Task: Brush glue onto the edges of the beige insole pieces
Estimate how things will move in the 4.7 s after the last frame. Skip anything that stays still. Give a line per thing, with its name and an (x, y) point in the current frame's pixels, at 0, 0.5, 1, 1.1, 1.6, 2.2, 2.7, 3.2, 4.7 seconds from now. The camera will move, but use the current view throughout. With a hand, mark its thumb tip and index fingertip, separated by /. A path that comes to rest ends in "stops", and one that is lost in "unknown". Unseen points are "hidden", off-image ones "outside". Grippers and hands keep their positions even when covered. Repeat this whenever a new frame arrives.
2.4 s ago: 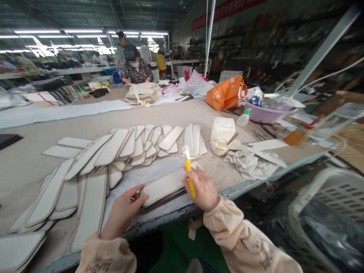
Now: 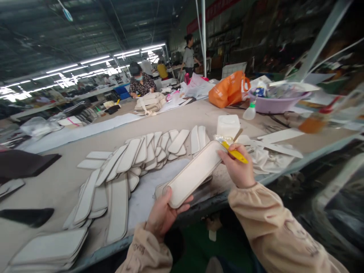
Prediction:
yellow-handled glue brush: (232, 151) (233, 151) (232, 154) (230, 155) (233, 153) (239, 153) (250, 147) (241, 150) (174, 189)
beige insole piece with white centre: (195, 173) (193, 175) (204, 198) (205, 198) (212, 199) (222, 199) (189, 152) (171, 138) (161, 145)
left hand: (172, 186)/(179, 183) (176, 189)/(177, 184) (199, 205)/(204, 202) (202, 199)/(206, 200) (209, 203)/(213, 203) (222, 211)/(223, 208) (186, 165)/(177, 148) (170, 141)/(163, 137) (165, 207)/(155, 184)
right hand: (219, 152)/(229, 151) (222, 151)/(231, 152) (218, 157)/(229, 156) (219, 157)/(227, 156) (222, 157)/(231, 157) (227, 154)/(234, 155) (238, 149)/(244, 148) (232, 151)/(234, 151) (171, 183)/(170, 188)

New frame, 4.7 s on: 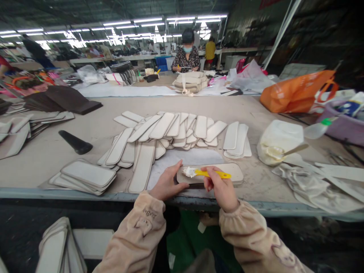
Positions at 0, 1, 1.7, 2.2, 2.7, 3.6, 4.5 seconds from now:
yellow-handled glue brush: (207, 174) (197, 192) (236, 184) (234, 178) (197, 188) (214, 180) (209, 193)
right hand: (207, 168)/(201, 171) (194, 192)/(193, 194) (235, 181)/(231, 182) (231, 176)/(227, 177) (195, 186)/(191, 187) (211, 176)/(206, 180) (207, 192)/(202, 192)

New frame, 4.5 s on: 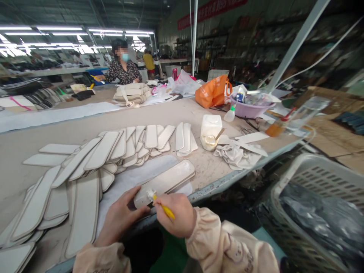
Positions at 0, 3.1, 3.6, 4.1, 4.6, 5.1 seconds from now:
yellow-handled glue brush: (162, 205) (239, 148) (233, 145) (210, 149) (193, 160) (191, 161)
thin white insole liner strip: hidden hidden hidden (168, 169) (165, 181) (164, 181)
right hand: (158, 206)/(155, 207) (238, 145)/(232, 146) (227, 146)/(226, 141) (198, 156)/(205, 152) (189, 165)/(189, 163) (189, 167)/(188, 166)

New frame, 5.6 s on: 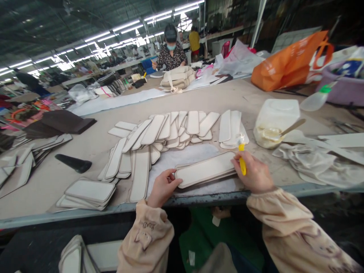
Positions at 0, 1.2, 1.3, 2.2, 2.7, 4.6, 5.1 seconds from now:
yellow-handled glue brush: (242, 155) (200, 172) (202, 171) (245, 157) (235, 161) (233, 170) (301, 157)
beige insole piece: (206, 171) (204, 171) (204, 170) (205, 169) (200, 170) (186, 158) (189, 138)
thin white insole liner strip: (205, 168) (202, 170) (202, 170) (205, 168) hidden (184, 158) (188, 138)
left hand: (181, 179)/(177, 172) (184, 178)/(177, 171) (184, 178)/(177, 172) (179, 174)/(176, 167) (170, 152)/(168, 153) unknown
right hand: (234, 161)/(236, 158) (196, 190)/(198, 181) (197, 190)/(199, 180) (235, 164)/(238, 156) (226, 171)/(231, 166) (224, 176)/(228, 175) (285, 159)/(292, 160)

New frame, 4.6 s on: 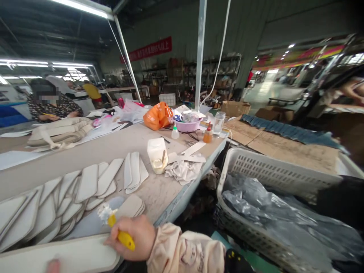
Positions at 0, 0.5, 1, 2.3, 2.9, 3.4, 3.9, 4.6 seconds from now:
yellow-handled glue brush: (117, 227) (147, 189) (161, 175) (159, 161) (162, 159) (168, 160) (140, 188) (68, 262)
beige insole piece: (60, 255) (70, 215) (99, 173) stops
thin white insole liner strip: (60, 255) (70, 215) (99, 173) stops
right hand: (103, 246)/(113, 238) (138, 197)/(143, 195) (153, 181)/(157, 178) (153, 164)/(156, 162) (155, 158)/(160, 161) (166, 156)/(166, 158) (139, 181)/(139, 185) (55, 261)/(70, 259)

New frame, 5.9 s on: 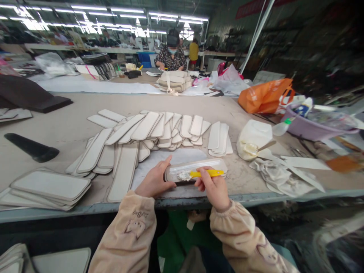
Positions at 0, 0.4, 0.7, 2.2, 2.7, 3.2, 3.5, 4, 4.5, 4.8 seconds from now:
yellow-handled glue brush: (200, 174) (245, 169) (250, 170) hidden (311, 164) (262, 156) (235, 159) (229, 158) stops
thin white insole liner strip: hidden hidden hidden hidden (232, 122) (214, 161) (199, 168) (196, 169) stops
left hand: (174, 185)/(172, 156) (175, 182)/(172, 157) (176, 182)/(172, 158) (331, 172)/(288, 181) (221, 115)/(213, 121) (182, 156)/(179, 160) (170, 169)/(169, 176) (168, 170)/(167, 176) (169, 170)/(168, 174) (170, 174)/(168, 168)
right hand: (201, 168)/(197, 172) (244, 164)/(236, 169) (251, 164)/(243, 168) unknown

